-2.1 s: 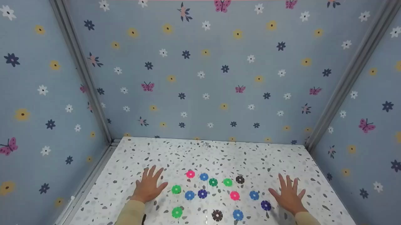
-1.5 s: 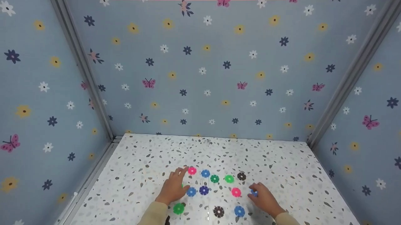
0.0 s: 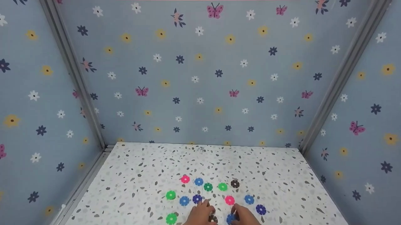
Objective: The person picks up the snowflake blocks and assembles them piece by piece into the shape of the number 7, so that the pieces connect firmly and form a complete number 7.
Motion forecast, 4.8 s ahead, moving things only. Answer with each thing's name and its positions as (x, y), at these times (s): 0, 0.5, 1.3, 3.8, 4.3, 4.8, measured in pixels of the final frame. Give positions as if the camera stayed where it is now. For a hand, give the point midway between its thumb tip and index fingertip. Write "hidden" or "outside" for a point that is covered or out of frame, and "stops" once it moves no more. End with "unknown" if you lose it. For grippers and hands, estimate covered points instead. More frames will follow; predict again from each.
brown snowflake block: (214, 220) (214, 219) (215, 216) hidden (221, 199) (223, 199)
light blue snowflake block: (231, 218) (232, 211) (233, 200) (228, 197) stops
right hand: (227, 215) (228, 209) (229, 195) (224, 191) stops

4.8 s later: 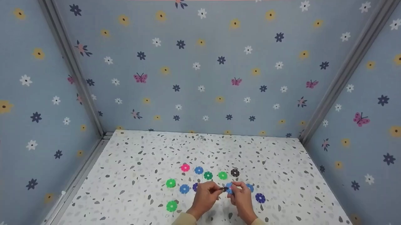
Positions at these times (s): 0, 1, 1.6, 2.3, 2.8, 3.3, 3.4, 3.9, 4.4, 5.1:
light blue snowflake block: (184, 189) (184, 189) (184, 189) (184, 189) (186, 187) (186, 189) (187, 189) (205, 185) (213, 187) (217, 190)
left hand: (217, 186) (217, 184) (215, 186) (185, 181) (182, 182) (185, 187) (185, 186) (202, 181) (210, 184) (212, 188)

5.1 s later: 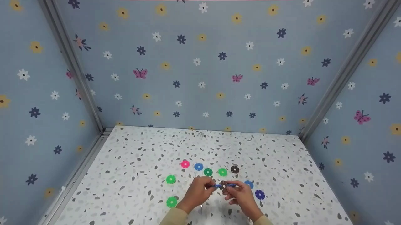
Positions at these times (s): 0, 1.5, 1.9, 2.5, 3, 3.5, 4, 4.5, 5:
left hand: (212, 184) (215, 187) (216, 189) (210, 187) (192, 183) (178, 190) (174, 196) (170, 199) (170, 200)

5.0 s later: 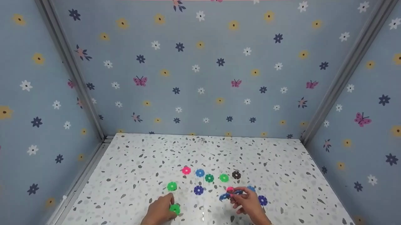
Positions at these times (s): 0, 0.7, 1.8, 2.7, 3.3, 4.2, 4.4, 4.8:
brown snowflake block: (231, 195) (231, 191) (228, 193) (230, 192) (231, 190) (235, 188) stops
light green snowflake block: (175, 209) (191, 200) (211, 194) (214, 195) (219, 196) (222, 193) stops
left hand: (171, 208) (190, 193) (207, 188) (209, 192) (214, 194) (199, 177) (195, 177) (193, 183)
right hand: (228, 189) (230, 184) (225, 188) (226, 187) (228, 186) (232, 183) stops

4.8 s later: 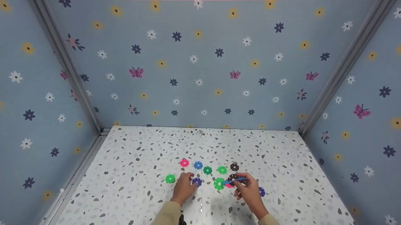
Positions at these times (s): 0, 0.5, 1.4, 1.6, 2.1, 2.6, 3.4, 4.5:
dark blue snowflake block: (197, 182) (197, 183) (205, 183) (208, 185) (210, 185) (210, 187) (212, 189) (219, 193)
left hand: (191, 175) (193, 180) (198, 181) (200, 182) (203, 183) (204, 185) (205, 189) (214, 190)
right hand: (230, 174) (230, 173) (230, 175) (230, 175) (229, 176) (228, 177) (227, 179) (217, 184)

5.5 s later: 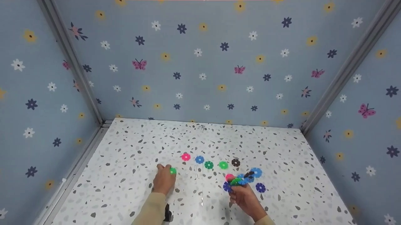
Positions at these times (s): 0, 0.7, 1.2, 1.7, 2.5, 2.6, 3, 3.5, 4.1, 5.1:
brown snowflake block: (249, 174) (248, 174) (247, 174) (247, 175) (246, 171) (244, 171) (241, 167) (239, 163) (244, 161) (238, 160)
light blue snowflake block: (256, 173) (255, 173) (255, 173) (255, 172) (253, 168) (252, 166) (248, 161) (243, 157) (247, 153) (241, 152)
light blue snowflake block: (243, 179) (241, 178) (241, 178) (240, 178) (239, 176) (238, 174) (236, 172) (235, 169) (240, 168) (236, 166)
light green snowflake block: (236, 181) (234, 179) (233, 178) (233, 178) (233, 179) (232, 178) (231, 177) (231, 175) (237, 174) (234, 171)
dark blue snowflake block: (227, 186) (225, 184) (224, 183) (225, 183) (225, 184) (225, 184) (226, 182) (228, 181) (234, 180) (232, 179)
light green snowflake block: (172, 171) (193, 180) (214, 184) (217, 185) (219, 186) (220, 186) (220, 186) (222, 186) (230, 186) (229, 184)
dark green snowflake block: (209, 164) (209, 164) (209, 164) (209, 164) (209, 164) (209, 164) (209, 164) (209, 164) (209, 164) (210, 177)
left hand: (169, 166) (190, 175) (210, 179) (215, 180) (217, 181) (216, 181) (216, 182) (218, 183) (204, 164) (204, 173)
right hand: (225, 180) (223, 176) (223, 174) (223, 174) (222, 175) (222, 175) (219, 184) (222, 182) (228, 182) (226, 180)

